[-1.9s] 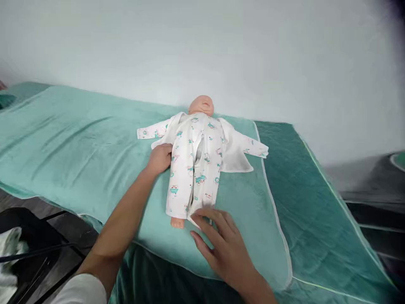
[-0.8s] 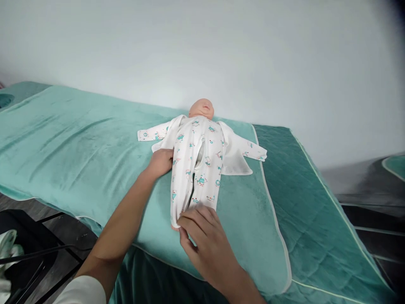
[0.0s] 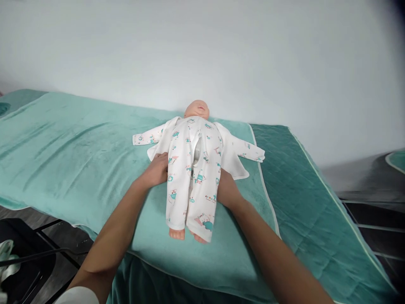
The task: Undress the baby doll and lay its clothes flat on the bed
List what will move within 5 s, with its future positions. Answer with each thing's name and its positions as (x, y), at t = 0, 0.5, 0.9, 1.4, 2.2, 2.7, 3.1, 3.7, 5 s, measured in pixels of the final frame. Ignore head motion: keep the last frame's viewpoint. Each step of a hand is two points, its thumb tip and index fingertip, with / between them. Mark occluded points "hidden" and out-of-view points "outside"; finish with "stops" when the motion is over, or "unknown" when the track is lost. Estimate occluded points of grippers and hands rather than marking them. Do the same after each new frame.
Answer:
white printed baby shirt: (221, 146) (222, 147) (221, 151) (217, 147) (198, 144) (198, 147) stops
baby doll: (196, 154) (194, 156) (193, 162) stops
left hand: (173, 171)/(175, 171) (168, 179)/(167, 185) (154, 157)/(150, 153) (147, 152)/(147, 153) (192, 121)/(198, 121) (195, 119)/(196, 122) (199, 117)/(199, 119) (199, 120)/(199, 123) (194, 124)/(202, 124)
right hand: (203, 179)/(199, 173) (206, 185)/(203, 184) (239, 167)/(238, 163) (227, 160)/(231, 162) (204, 122)/(205, 127) (203, 125)/(204, 129) (205, 121)/(203, 122) (199, 125)/(200, 123) (205, 125)/(201, 126)

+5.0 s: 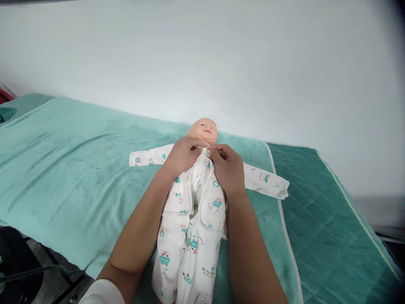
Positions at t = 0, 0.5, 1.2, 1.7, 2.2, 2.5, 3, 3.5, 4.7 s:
white printed baby shirt: (201, 176) (201, 176) (199, 178) (197, 180) (197, 180) (197, 185) (195, 190) stops
left hand: (199, 149)/(209, 149) (198, 147)/(206, 146) (195, 167)/(193, 167) (196, 163)/(192, 166) (201, 169)/(197, 173) (204, 169)/(200, 173) (205, 174)/(199, 170) (202, 172)/(199, 168) (195, 176)/(191, 171)
right hand: (212, 151)/(208, 151) (210, 153)/(202, 152) (205, 172)/(209, 167) (208, 173)/(209, 178) (202, 173)/(203, 170) (196, 177)/(202, 169) (196, 182)/(201, 172) stops

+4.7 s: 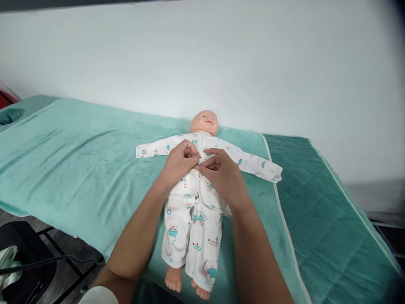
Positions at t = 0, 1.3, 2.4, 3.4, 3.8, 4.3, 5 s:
white printed baby shirt: (197, 172) (201, 166) stops
left hand: (199, 159)/(195, 155) (205, 171)/(199, 171) (205, 176)/(198, 173) (198, 176)/(198, 171) (193, 157)/(191, 162) (159, 157)/(166, 142) (136, 153)/(138, 142)
right hand: (198, 166)/(202, 154) (204, 165)/(207, 179) (206, 161)/(205, 169) (199, 169)/(202, 170) (214, 158)/(215, 162) (229, 157)/(228, 147) (247, 184)/(255, 171)

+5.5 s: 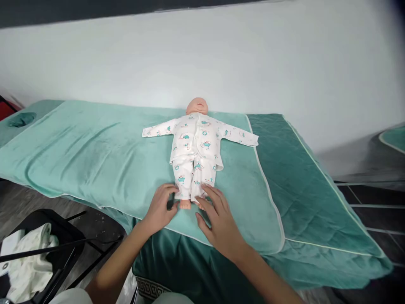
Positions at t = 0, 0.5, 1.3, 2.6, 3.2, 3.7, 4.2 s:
left hand: (176, 201)/(180, 193) (169, 202)/(172, 203) (195, 204)/(199, 205) (197, 204)/(198, 205) (188, 210)/(192, 204) (184, 211)/(186, 206) (175, 140)/(176, 141)
right hand: (200, 212)/(195, 200) (192, 207)/(188, 207) (209, 210)/(209, 210) (213, 210)/(213, 211) (216, 215)/(212, 211) (217, 203)/(216, 202) (220, 145)/(218, 145)

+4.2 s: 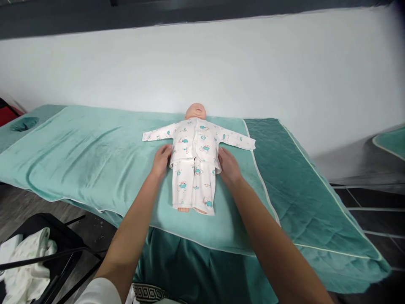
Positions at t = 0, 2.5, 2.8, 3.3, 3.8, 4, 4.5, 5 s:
crumpled cream baby garment: (29, 265) (43, 217) (150, 186) (247, 160) (263, 183) (276, 186) stops
left hand: (174, 144)/(175, 144) (38, 228)/(19, 229) (123, 191)/(120, 177) (217, 185)/(208, 163) (184, 147)/(187, 142) (188, 127)/(191, 122) (195, 119)/(199, 117) (194, 119)/(200, 117)
right hand: (217, 148)/(216, 148) (179, 240)/(171, 206) (160, 209)/(167, 163) (245, 164)/(264, 143) (260, 173)/(278, 158) (221, 146)/(226, 134) (200, 122)/(199, 118) (199, 123)/(198, 119)

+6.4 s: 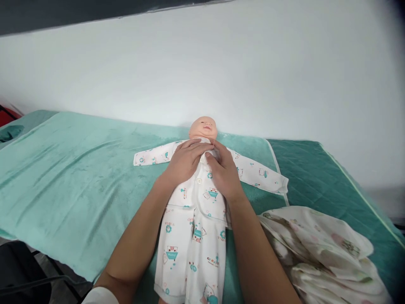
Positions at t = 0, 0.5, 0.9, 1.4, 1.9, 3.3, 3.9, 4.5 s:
left hand: (200, 153)/(215, 148) (196, 161)/(206, 154) (197, 162)/(201, 154) (196, 161)/(196, 155) (198, 163)/(202, 154) (197, 163)/(201, 163) (199, 167)/(199, 173) (198, 184)/(194, 184)
right hand: (209, 153)/(210, 140) (209, 168)/(206, 160) (209, 170)/(202, 164) (207, 171)/(198, 164) (207, 172)/(199, 165) (203, 163)/(203, 161) (213, 161)/(212, 162) (202, 175)/(201, 180)

